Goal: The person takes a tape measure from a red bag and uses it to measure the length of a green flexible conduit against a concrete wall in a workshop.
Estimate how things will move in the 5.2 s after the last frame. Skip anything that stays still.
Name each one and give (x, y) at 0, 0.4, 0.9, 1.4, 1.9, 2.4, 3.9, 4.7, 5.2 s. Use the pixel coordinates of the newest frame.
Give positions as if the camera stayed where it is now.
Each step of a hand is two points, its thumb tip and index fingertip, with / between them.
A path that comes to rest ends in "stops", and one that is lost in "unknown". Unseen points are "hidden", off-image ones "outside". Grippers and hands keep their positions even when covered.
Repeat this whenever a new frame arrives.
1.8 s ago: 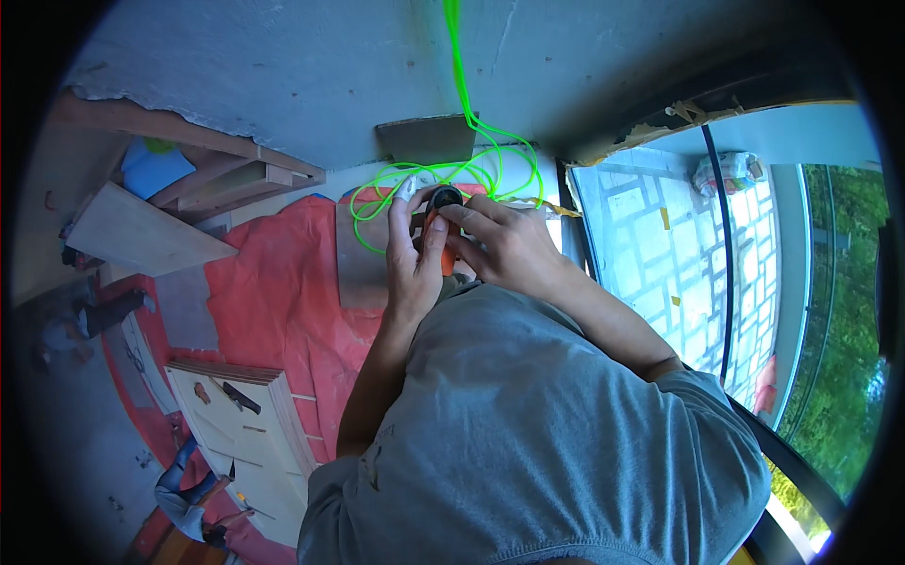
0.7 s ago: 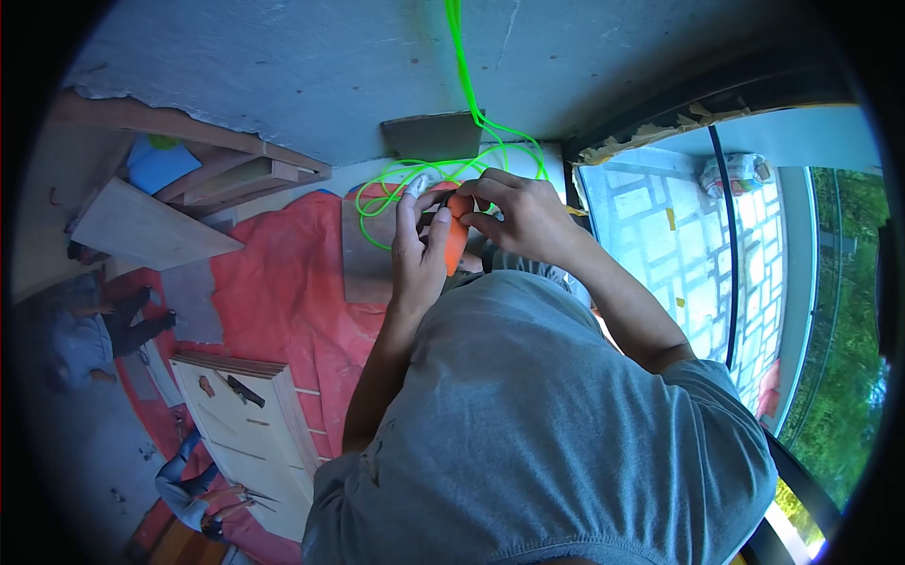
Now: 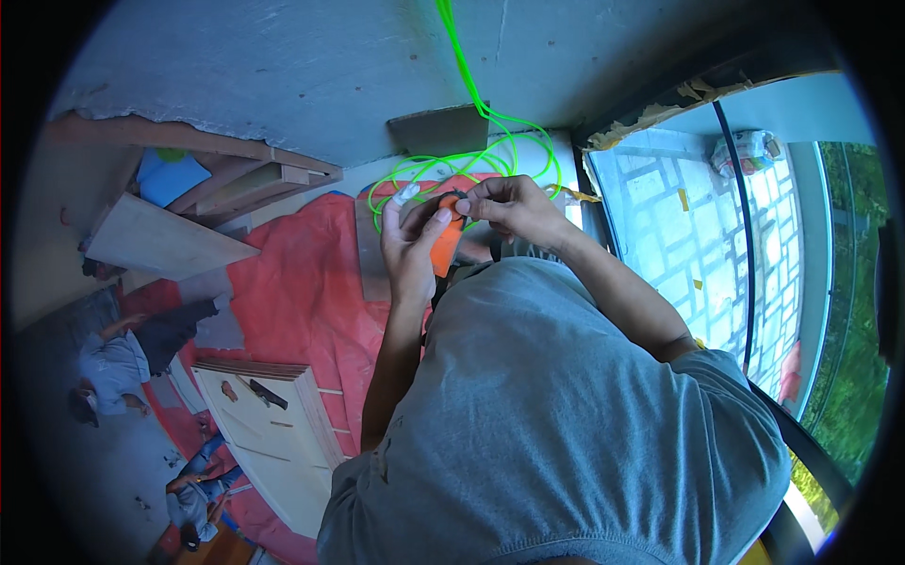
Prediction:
orange and black chalk line reel: (447, 234) (436, 225) (406, 219) (394, 265) (379, 300) (374, 312) (361, 315) (352, 318) (344, 315)
left hand: (442, 210)/(417, 188) (428, 198)/(413, 179) (388, 197)/(406, 186) (382, 249)/(392, 209) (368, 285)/(373, 243) (362, 299)/(350, 267) (354, 302)/(340, 272) (348, 305)/(334, 274) (328, 303)/(335, 276)
right hand: (461, 206)/(470, 210) (445, 194)/(458, 203) (451, 191)/(450, 190) (436, 231)/(413, 216) (414, 255)/(404, 252) (412, 224)/(406, 214) (550, 71)/(540, 65) (636, 70)/(628, 62) (603, 64)/(590, 58)

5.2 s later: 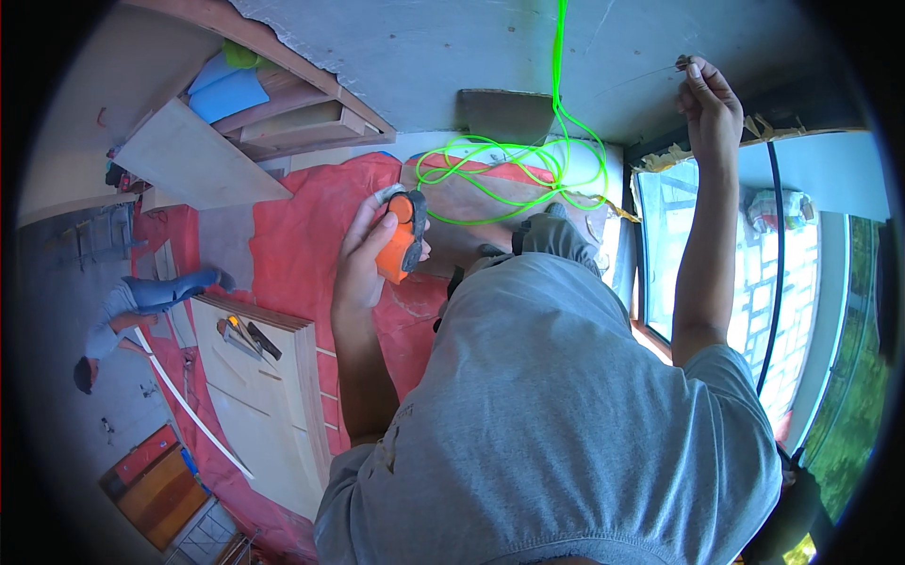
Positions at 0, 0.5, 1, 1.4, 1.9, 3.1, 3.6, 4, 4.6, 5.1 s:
orange and black chalk line reel: (402, 236) (400, 232) (365, 280) (354, 397) (344, 448) (302, 488) (287, 521) (292, 544) outside outside
left hand: (391, 215)/(402, 194) (390, 206)/(380, 193) (346, 262)/(339, 262) (329, 391)/(332, 390) (323, 452)/(331, 448) (298, 502)/(296, 494) (288, 535)/(284, 526) (292, 552)/(305, 554) outside outside
right hand: (695, 69)/(684, 61) (610, 30)/(600, 28) outside outside outside (238, 380)/(236, 381) (268, 452)/(266, 453) (291, 495)/(289, 495) outside outside

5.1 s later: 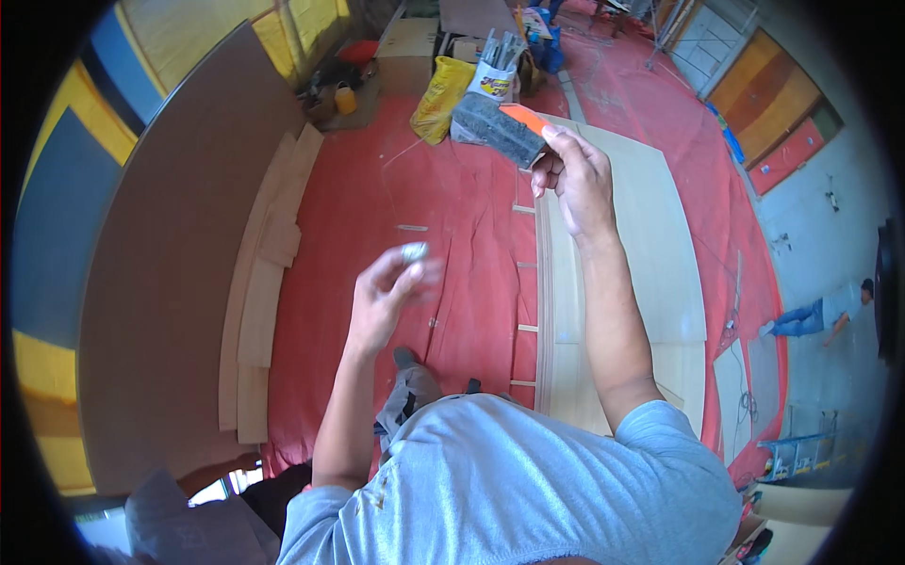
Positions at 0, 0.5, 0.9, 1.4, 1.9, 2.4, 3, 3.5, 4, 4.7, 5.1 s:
orange and black chalk line reel: (503, 131) (488, 52) (426, 50) (453, 13) (487, 10) (472, 11) (419, 52) (381, 47) (378, 52) stops
left hand: (421, 269)/(424, 254) (391, 235)/(399, 237) (408, 45)/(441, 53) (442, 22)/(458, 22) (478, 12)/(490, 18) outside/(482, 12) (427, 44)/(435, 52) (384, 42)/(397, 57) (382, 44)/(398, 63) stops
right hand: (550, 132)/(529, 132) (525, 50)/(513, 54) (454, 44)/(456, 43) (489, 5)/(475, 19) (518, 1)/(502, 14) (490, 9)/(495, 13) (425, 53)/(433, 47) (404, 49)/(406, 47) (406, 43)/(406, 46) (441, 29)/(427, 45) (412, 48)/(410, 50)

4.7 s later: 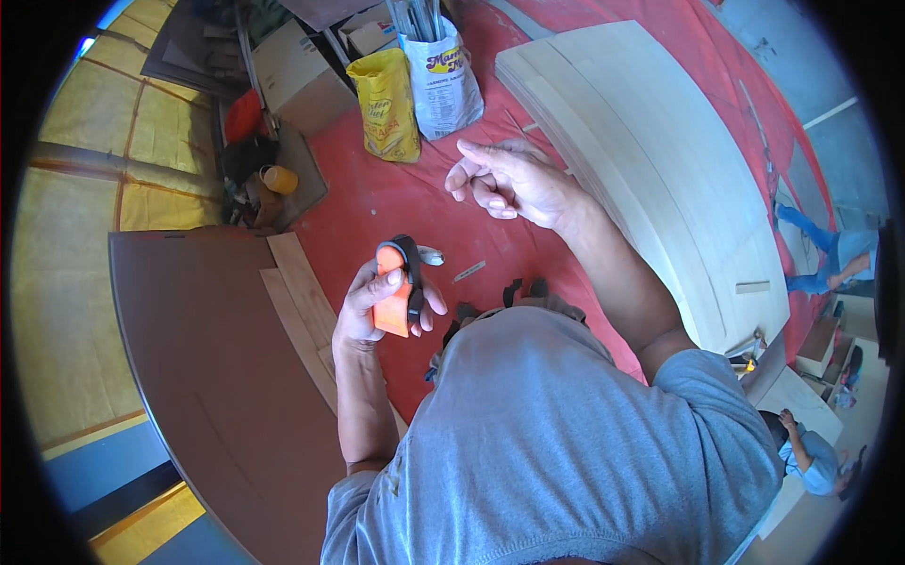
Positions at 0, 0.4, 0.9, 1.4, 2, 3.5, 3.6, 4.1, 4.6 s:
orange and black chalk line reel: (397, 287) (400, 287) (400, 294) (384, 309) (381, 305) (433, 260) stops
left hand: (396, 276)/(433, 258) (397, 276)/(436, 269) (398, 284)/(433, 275) (381, 297)/(403, 286) (368, 293)/(395, 280) (433, 237)/(442, 253) stops
right hand: (468, 143)/(456, 185) (435, 215)/(425, 209) (435, 184)/(435, 182) outside (526, 6)/(480, 33) (466, 282)/(461, 282) (467, 289)/(460, 290) stops

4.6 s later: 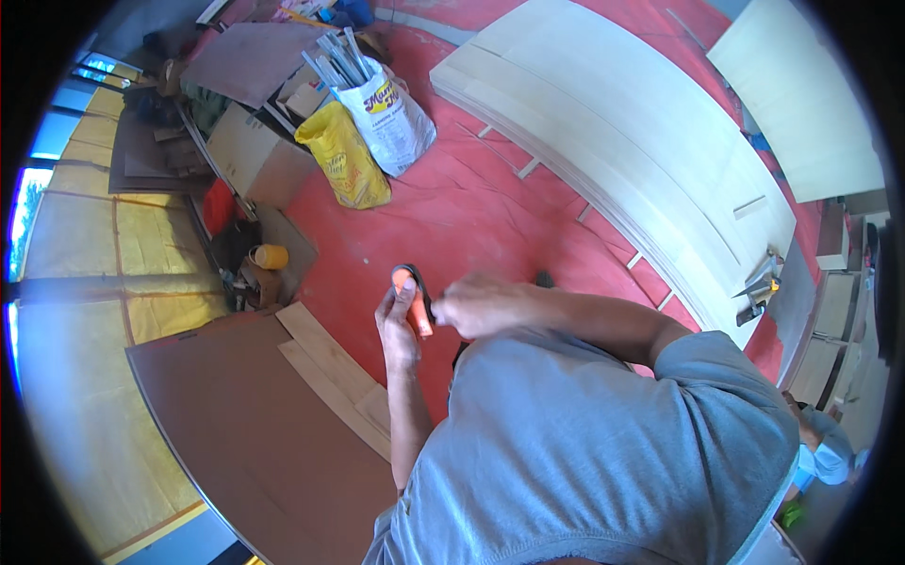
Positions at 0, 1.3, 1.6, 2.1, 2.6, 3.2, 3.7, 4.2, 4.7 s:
orange and black chalk line reel: (414, 299) (413, 283) (416, 282) (421, 275) (421, 272) (427, 271) (434, 268) (443, 255) (470, 217)
left hand: (404, 279)/(417, 291) (406, 266)/(415, 271) (409, 265)/(418, 272) (414, 257)/(422, 263) (416, 252)/(427, 260) (425, 255)/(428, 266) (423, 252)/(436, 252) (406, 233)/(445, 226) (434, 197)/(470, 199)
right hand: (448, 317)/(451, 318) (445, 288)/(448, 293) (446, 296)/(449, 299) (452, 295)/(453, 298) (454, 291)/(455, 294) (452, 302)/(464, 300) (461, 296)/(470, 296) (476, 293)/(485, 289) (519, 238)/(524, 235)

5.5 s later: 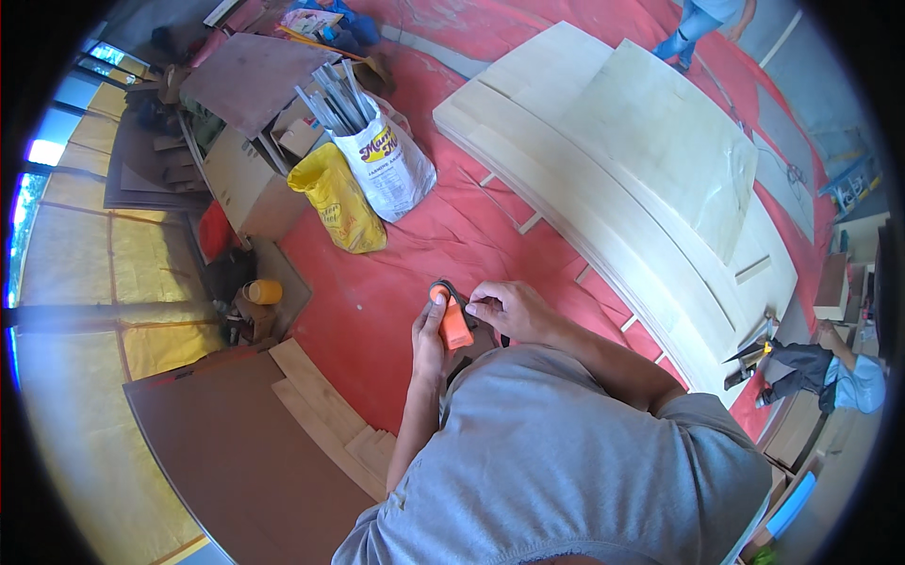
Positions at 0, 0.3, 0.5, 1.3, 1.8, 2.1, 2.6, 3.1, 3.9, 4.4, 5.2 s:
orange and black chalk line reel: (451, 314) (389, 244) (352, 210) (358, 87) (370, 68) (365, 65) outside outside hidden hidden outside
left hand: (437, 297)/(455, 300) (364, 226)/(398, 227) (329, 194)/(365, 190) (339, 77)/(364, 73) (359, 58)/(375, 63) (358, 55)/(366, 60) outside outside unknown
right hand: (470, 309)/(475, 301) (436, 240)/(442, 236) (475, 221)/(481, 222) (537, 179)/(539, 187) (524, 150)/(531, 156) (522, 149)/(533, 158) (478, 61)/(483, 68) (488, 91)/(493, 99) (507, 149)/(509, 159) (521, 175)/(521, 182) (515, 141)/(515, 149)

